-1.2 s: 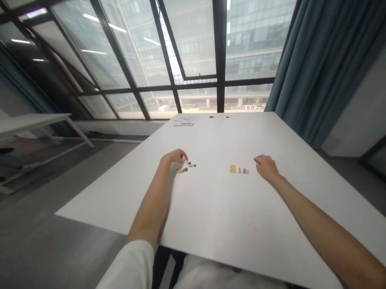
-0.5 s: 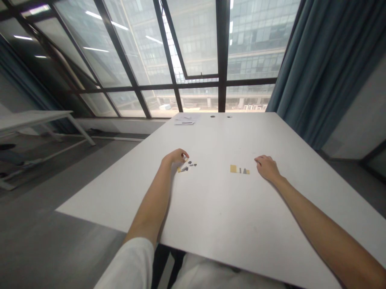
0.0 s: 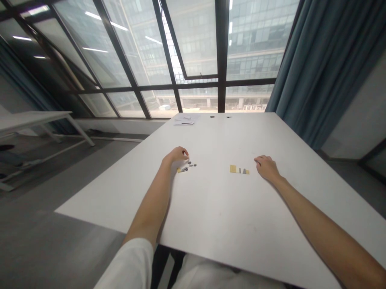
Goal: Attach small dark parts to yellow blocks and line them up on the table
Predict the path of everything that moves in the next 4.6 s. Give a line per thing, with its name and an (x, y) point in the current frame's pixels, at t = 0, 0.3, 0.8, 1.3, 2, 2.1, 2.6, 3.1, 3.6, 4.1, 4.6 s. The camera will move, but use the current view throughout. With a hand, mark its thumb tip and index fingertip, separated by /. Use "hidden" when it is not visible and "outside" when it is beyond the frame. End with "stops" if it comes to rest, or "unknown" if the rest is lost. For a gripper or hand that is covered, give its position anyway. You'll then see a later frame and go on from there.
small white piece: (186, 156) (200, 150) (228, 166) (231, 167) (234, 168) stops
left hand: (186, 159)/(187, 157) (201, 152)/(202, 150) (231, 170)/(232, 167) stops
right hand: (258, 163)/(254, 161) (258, 163)/(254, 160) (251, 161)/(249, 157) (236, 171)/(234, 167) stops

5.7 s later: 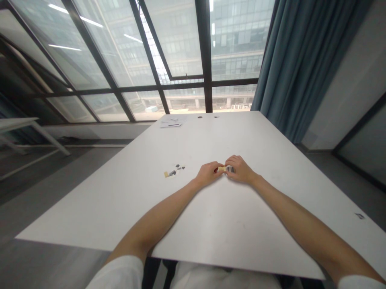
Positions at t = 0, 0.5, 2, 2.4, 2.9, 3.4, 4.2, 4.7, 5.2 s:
left hand: (224, 171)/(223, 169) (224, 171)/(224, 168) (219, 168)/(221, 167) (219, 168)/(221, 167) (219, 167)/(221, 167) (219, 168)/(221, 167) (212, 164)/(215, 159) (211, 166)/(214, 165) (211, 166)/(214, 165)
right hand: (227, 172)/(225, 169) (227, 171)/(226, 169) (241, 171)/(240, 169) (241, 171)/(240, 169) (240, 172)/(239, 169) (240, 171)/(239, 169) (246, 157)/(241, 156) (244, 160)/(241, 160) (244, 160)/(241, 160)

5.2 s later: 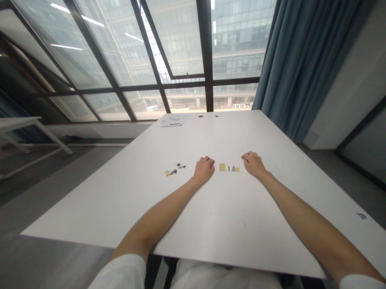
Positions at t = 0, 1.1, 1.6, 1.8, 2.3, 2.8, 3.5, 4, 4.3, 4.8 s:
small yellow block: (168, 173) (168, 173) (168, 173) (168, 173) (168, 174) (168, 173) (173, 169) (216, 177) (219, 176) (221, 178)
left hand: (212, 165)/(214, 164) (203, 151)/(205, 148) (173, 166)/(171, 160) (170, 174)/(167, 168) (169, 176)/(167, 173) (169, 176)/(166, 174) (174, 171)/(172, 168) (217, 181)/(215, 175) (219, 180)/(219, 176) (220, 182)/(219, 178)
right hand: (245, 159)/(242, 159) (245, 159)/(241, 159) (246, 160)/(242, 159) (246, 160)/(243, 159) (246, 160)/(243, 159) (246, 160)/(243, 159) (245, 160)/(242, 159) (244, 160)/(241, 159) (237, 158)/(234, 158) (226, 181)/(227, 182)

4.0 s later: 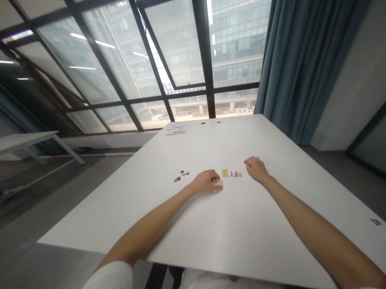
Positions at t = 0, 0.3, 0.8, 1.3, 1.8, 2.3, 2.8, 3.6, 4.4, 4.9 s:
right hand: (248, 164)/(245, 164) (241, 163)/(238, 163) (231, 187)/(232, 188) (229, 185)/(230, 186) (230, 183)/(230, 186) (229, 182)/(229, 186) (229, 182)/(228, 185) (250, 157)/(250, 162) (251, 162)/(251, 166) (251, 162)/(250, 166)

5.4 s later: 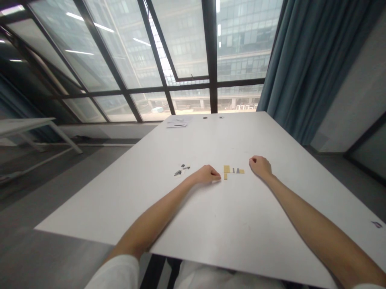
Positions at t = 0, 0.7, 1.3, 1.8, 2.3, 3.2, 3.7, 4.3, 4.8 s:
small gray piece: (179, 172) (179, 172) (179, 173) (188, 175) (192, 172) (209, 170) (221, 173) stops
left hand: (219, 179)/(218, 181) (175, 173)/(174, 172) (177, 172)/(175, 172) (189, 175)/(187, 174) (191, 175)/(192, 170) (208, 174)/(209, 167) (220, 178)/(219, 171) stops
right hand: (252, 160)/(251, 164) (252, 160)/(252, 164) (252, 160)/(252, 164) (252, 160)/(252, 164) (251, 160)/(251, 164) (251, 160)/(251, 164) (245, 159)/(241, 157) (227, 176)/(223, 172) (227, 176)/(224, 172)

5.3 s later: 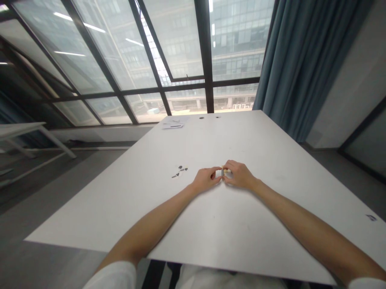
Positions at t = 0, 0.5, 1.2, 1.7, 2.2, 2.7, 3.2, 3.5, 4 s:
right hand: (225, 176)/(223, 172) (225, 176)/(223, 171) (229, 177)/(230, 174) (228, 180)/(231, 180) stops

